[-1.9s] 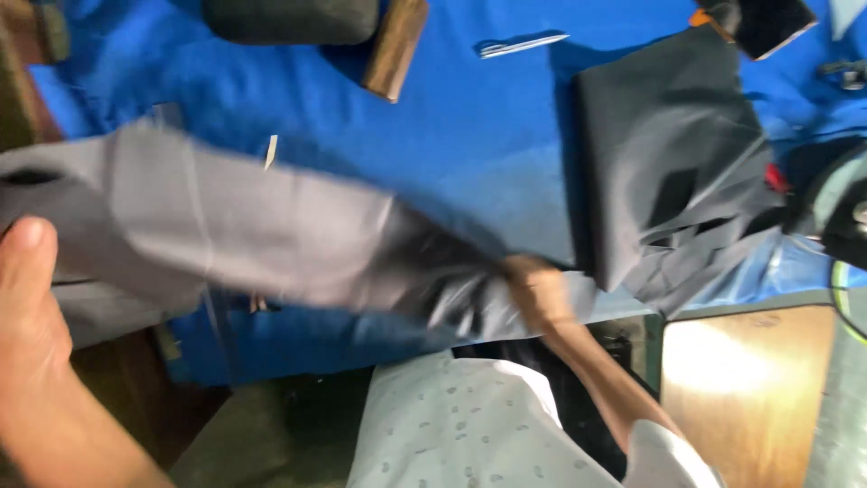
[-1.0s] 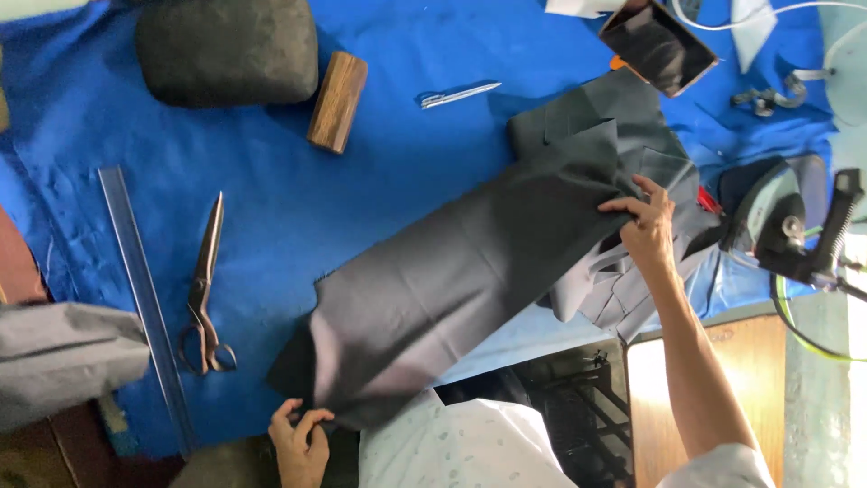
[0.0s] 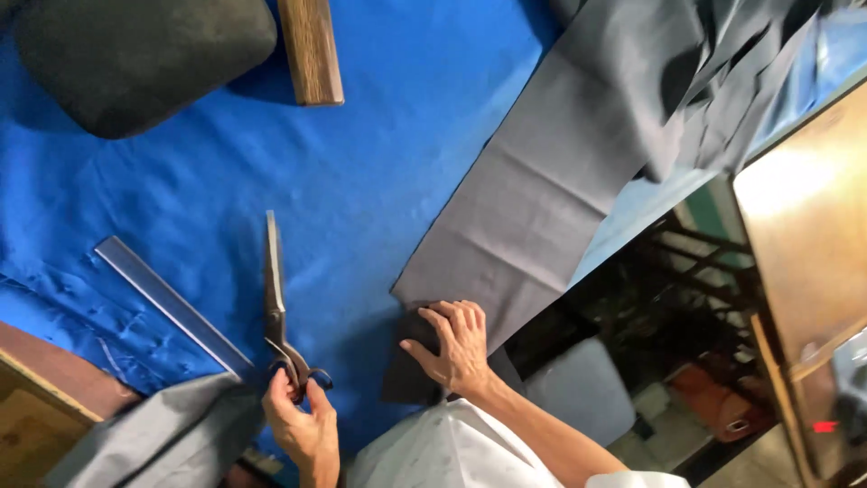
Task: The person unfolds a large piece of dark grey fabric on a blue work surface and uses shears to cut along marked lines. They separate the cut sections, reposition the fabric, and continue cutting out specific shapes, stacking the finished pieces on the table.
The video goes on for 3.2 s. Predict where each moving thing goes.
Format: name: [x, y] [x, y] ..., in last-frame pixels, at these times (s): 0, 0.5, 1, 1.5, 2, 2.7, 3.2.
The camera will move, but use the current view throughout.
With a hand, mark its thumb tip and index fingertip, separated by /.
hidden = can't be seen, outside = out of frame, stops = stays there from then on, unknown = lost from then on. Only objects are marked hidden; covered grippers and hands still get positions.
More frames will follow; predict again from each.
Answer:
long grey fabric strip: [542, 183] [542, 183] [542, 183] [542, 183] [539, 187] [551, 173] [557, 169]
large tailor's shears: [276, 323] [300, 368] [337, 385] [349, 372] [352, 365] [362, 340] [371, 324]
left hand: [309, 383]/[286, 373] [311, 416]/[304, 437] [328, 429]/[318, 427] [333, 407]/[332, 418] [336, 400]/[339, 416] [343, 381]/[340, 391] [356, 365]/[352, 368]
right hand: [401, 340]/[423, 312] [414, 311]/[411, 306] [415, 308]/[410, 304] stops

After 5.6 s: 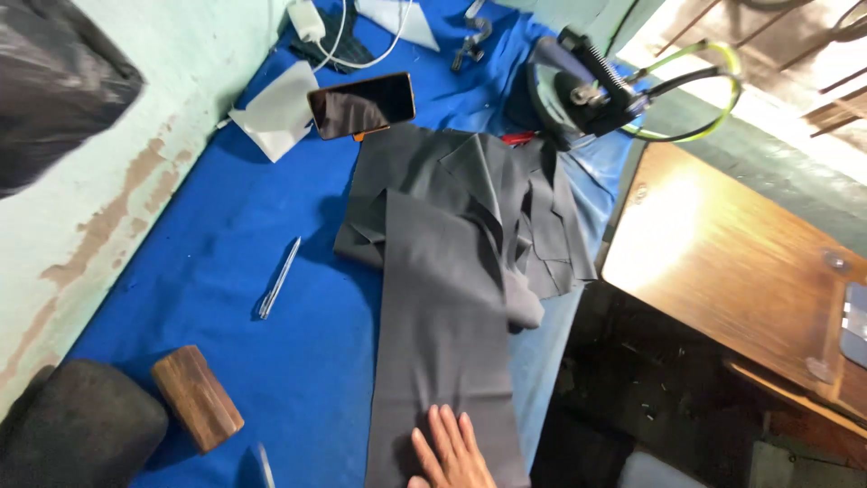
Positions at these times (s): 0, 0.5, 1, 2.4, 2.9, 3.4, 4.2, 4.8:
long grey fabric strip: [444, 373] [410, 478] outside [545, 307] [430, 225] [272, 288] [234, 356] [234, 356]
pile of dark grey fabric panels: [447, 183] [447, 183] [447, 183] [408, 244] [409, 257] [286, 326] [274, 354] [274, 354]
small notched grey fabric piece: [558, 230] [558, 230] [558, 230] [558, 230] [558, 230] [558, 230] [536, 236] [445, 312]
small notched grey fabric piece: hidden hidden hidden hidden hidden [575, 211] [560, 215] [510, 240]
right hand: [410, 476]/[414, 433] outside [469, 464]/[460, 461] [465, 184]/[474, 173] [458, 163]/[459, 147] [534, 137]/[526, 137] [566, 192]/[560, 193] [510, 205]/[487, 230]

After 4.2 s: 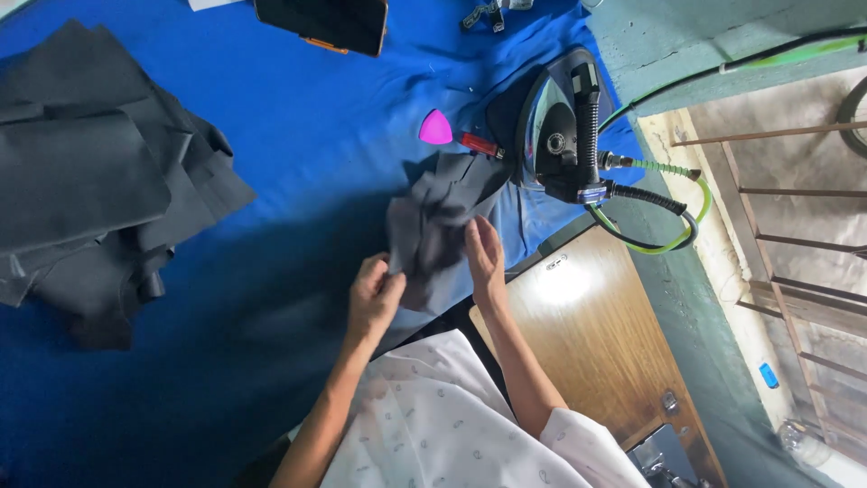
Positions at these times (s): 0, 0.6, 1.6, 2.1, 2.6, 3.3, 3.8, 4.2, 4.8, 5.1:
small notched grey fabric piece: [420, 244] [241, 277] [232, 351] [201, 386] [201, 386] [201, 386] [201, 386] [201, 386] [221, 357] [232, 358]
small notched grey fabric piece: [440, 244] [375, 238] [451, 229] [387, 286] outside [181, 362] [244, 345] [245, 346] [252, 340] [260, 342]
left hand: [400, 277]/[394, 280] [169, 318]/[165, 306] [316, 366]/[299, 339] [155, 463]/[155, 444] outside [121, 436]/[129, 419] [198, 414]/[212, 396] [194, 416]/[210, 396] [203, 393]/[176, 403] [220, 400]/[227, 405]
right hand: [470, 223]/[478, 216] [417, 200]/[378, 211] [495, 182]/[498, 194] [424, 290]/[430, 245] outside [311, 329]/[263, 320] [352, 300]/[340, 284] [327, 301]/[335, 292] [322, 311]/[345, 296] [310, 312]/[337, 294]

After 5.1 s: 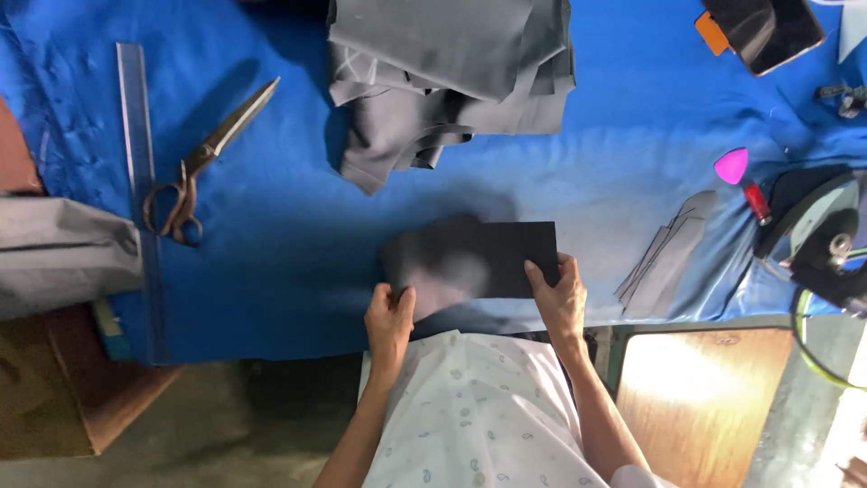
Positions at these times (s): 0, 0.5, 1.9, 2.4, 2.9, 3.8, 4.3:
left hand: [410, 290]/[406, 297] [318, 292]/[318, 278] unknown
right hand: [529, 263]/[552, 260] [504, 286]/[490, 266] [514, 262]/[541, 269] [518, 263]/[530, 256] [460, 285]/[451, 265] [468, 267]/[494, 251] [440, 271]/[443, 255]

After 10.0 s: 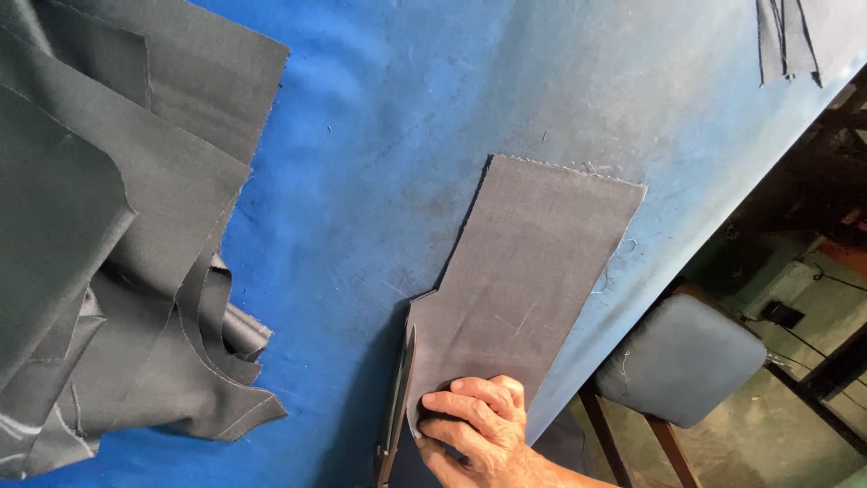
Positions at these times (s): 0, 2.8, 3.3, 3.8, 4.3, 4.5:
small notched grey fabric piece: [512, 298] [599, 156] [547, 235] stops
small notched grey fabric piece: [512, 298] [599, 156] [547, 235] stops
right hand: [419, 424]/[428, 434] [562, 349]/[536, 355] [491, 443]/[493, 412] [507, 397]/[493, 400] [495, 403]/[485, 401] [472, 407]/[483, 411]

